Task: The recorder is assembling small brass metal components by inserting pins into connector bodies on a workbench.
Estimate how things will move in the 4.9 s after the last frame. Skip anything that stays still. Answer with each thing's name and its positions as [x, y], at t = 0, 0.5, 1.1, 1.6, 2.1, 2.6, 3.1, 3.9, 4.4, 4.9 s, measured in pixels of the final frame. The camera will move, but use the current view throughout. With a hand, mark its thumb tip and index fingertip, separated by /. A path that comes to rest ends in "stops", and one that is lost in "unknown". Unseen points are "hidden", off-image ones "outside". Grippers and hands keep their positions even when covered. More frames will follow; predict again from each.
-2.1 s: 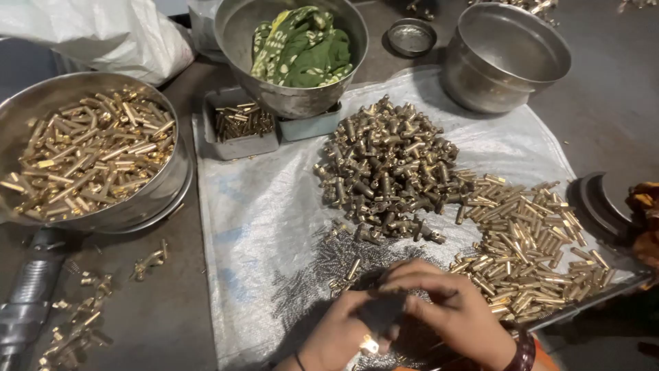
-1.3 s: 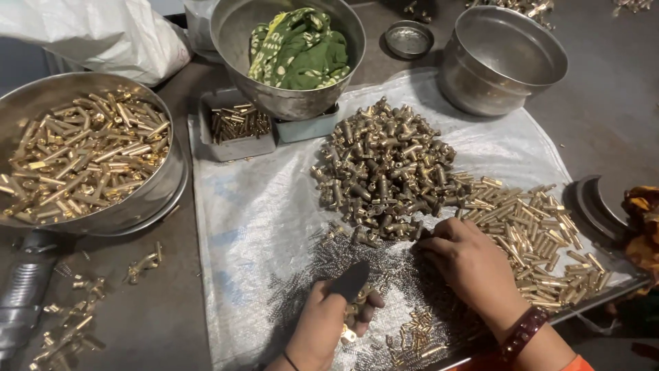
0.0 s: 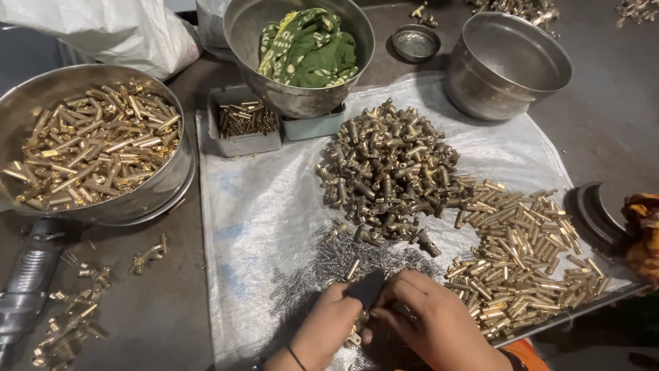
brass connector body: [427, 244] [426, 241] [340, 249] [360, 274] [379, 296] [368, 288] [377, 295] hidden hidden [361, 299]
left hand: [361, 304]/[377, 310] [157, 285]/[135, 269] [344, 275]/[354, 246] [356, 298]/[368, 273] [380, 320]/[393, 299] [376, 308]/[387, 281] [380, 317]/[387, 298] [392, 321]/[397, 321] [372, 290]/[382, 308] [364, 279]/[375, 304]
right hand: [385, 317]/[392, 305] [431, 251]/[440, 234] [382, 318]/[377, 303] [399, 302]/[398, 276] [403, 289]/[404, 277] [459, 225]/[458, 209] [406, 286]/[399, 280] [393, 310]/[401, 295] [467, 260]/[463, 247] [452, 261]/[457, 247]

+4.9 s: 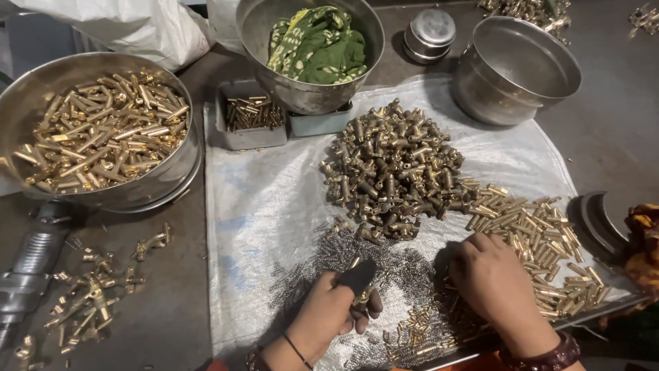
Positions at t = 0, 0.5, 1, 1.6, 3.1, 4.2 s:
brass connector body: hidden hidden hidden [411, 229] [372, 289] [372, 300]
left hand: [364, 279]/[375, 305] [352, 277]/[368, 296] [356, 290]/[362, 298] [357, 274]/[375, 288] [388, 298]/[379, 283] [379, 313]/[392, 288]
right hand: [454, 265]/[460, 251] [391, 298]/[377, 282] [383, 312]/[384, 298] [417, 237]/[424, 217] [465, 254]/[466, 243] [387, 299]/[388, 289]

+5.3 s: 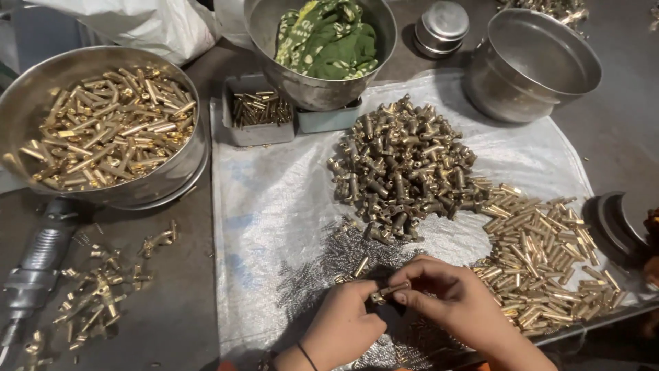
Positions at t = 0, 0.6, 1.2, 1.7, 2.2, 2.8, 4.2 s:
brass connector body: [380, 297] [391, 305] [393, 307] [387, 316] [364, 292] [370, 299] hidden
left hand: [380, 317]/[387, 300] [396, 322]/[394, 308] [404, 323]/[398, 315] [389, 301]/[398, 314] [365, 267]/[385, 290] [363, 276]/[376, 292] [382, 285]/[392, 310]
right hand: [406, 290]/[397, 282] [412, 293]/[409, 289] [407, 302]/[402, 293] [420, 303]/[414, 289] [429, 335]/[422, 319] [402, 302]/[391, 282] [419, 246]/[414, 230]

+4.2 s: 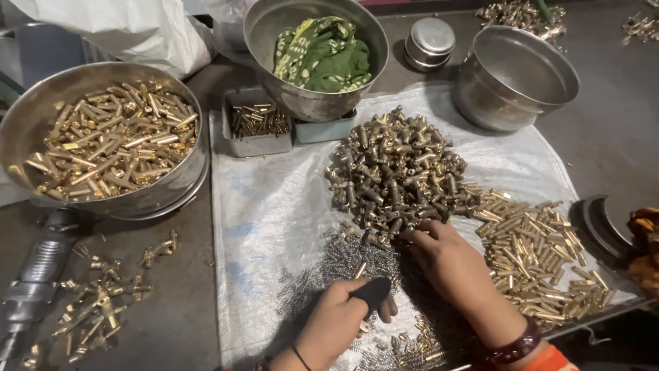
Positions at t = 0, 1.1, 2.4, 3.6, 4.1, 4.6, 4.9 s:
brass connector body: [408, 235] [376, 294] [369, 290] [367, 300] [361, 300] [362, 296] [359, 301]
left hand: [379, 289]/[389, 313] [389, 306]/[388, 292] [379, 306]/[385, 288] [367, 295]/[385, 292] [364, 285]/[381, 291] [364, 274]/[379, 291] [364, 275]/[380, 289]
right hand: [414, 251]/[408, 235] [418, 262]/[421, 246] [480, 235]/[480, 217] [426, 303]/[417, 286] [420, 344]/[401, 321] [430, 332]/[418, 307] [403, 347]/[388, 329]

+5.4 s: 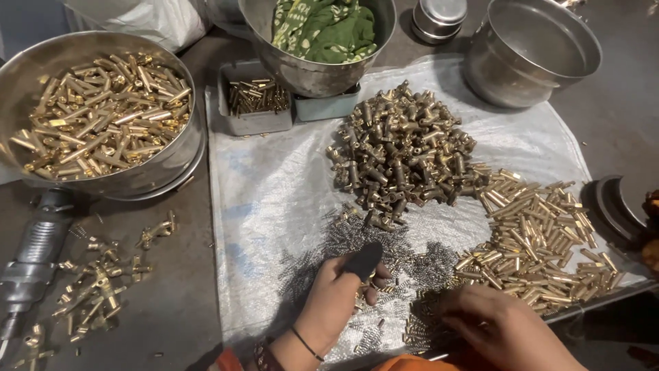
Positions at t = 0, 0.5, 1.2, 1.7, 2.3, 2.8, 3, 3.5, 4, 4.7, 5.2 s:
brass connector body: [366, 289] [368, 289] [364, 291] [364, 295] [370, 301] hidden hidden hidden hidden hidden hidden
brass connector body: hidden hidden hidden hidden hidden [488, 203] [417, 256] [244, 222] [69, 259] [397, 289] [381, 285]
left hand: [371, 258]/[384, 278] [372, 265]/[388, 278] [361, 270]/[376, 282] [361, 276]/[378, 283] [368, 279]/[387, 287] [384, 302]/[391, 300] [398, 295]/[396, 271] [248, 242]/[250, 201] [106, 263]/[75, 232] [392, 320]/[409, 279] [380, 312]/[394, 277]
right hand: [454, 327]/[441, 311] [437, 286]/[438, 268] [393, 297]/[388, 281] [386, 300]/[390, 284] [395, 294]/[396, 284] [476, 206]/[481, 192] [447, 254]/[445, 226] [474, 253]/[465, 235] [468, 248]/[475, 236] [427, 300]/[426, 286] [481, 208]/[490, 200]

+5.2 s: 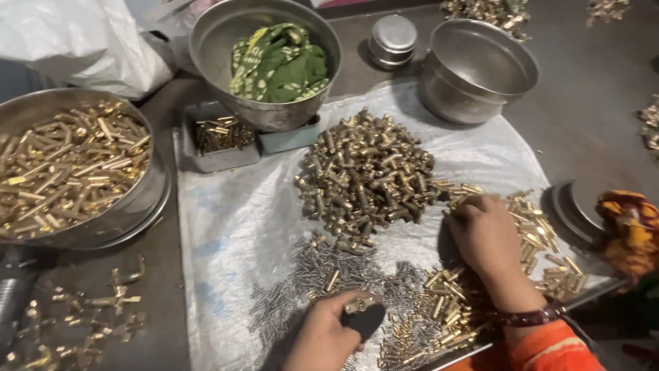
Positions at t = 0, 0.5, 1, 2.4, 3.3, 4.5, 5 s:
brass connector body: hidden hidden hidden hidden [351, 287] [360, 302] [364, 304]
left hand: [359, 333]/[371, 296] [365, 333]/[376, 307] [370, 329]/[378, 332] [354, 308]/[370, 310] [371, 315]/[356, 278] [359, 330]/[373, 299] [369, 325]/[376, 305]
right hand: [448, 219]/[456, 210] [393, 288]/[386, 277] [390, 327]/[371, 289] [376, 332]/[376, 313] [407, 263]/[408, 248] [461, 245]/[453, 227] [443, 225]/[446, 214]

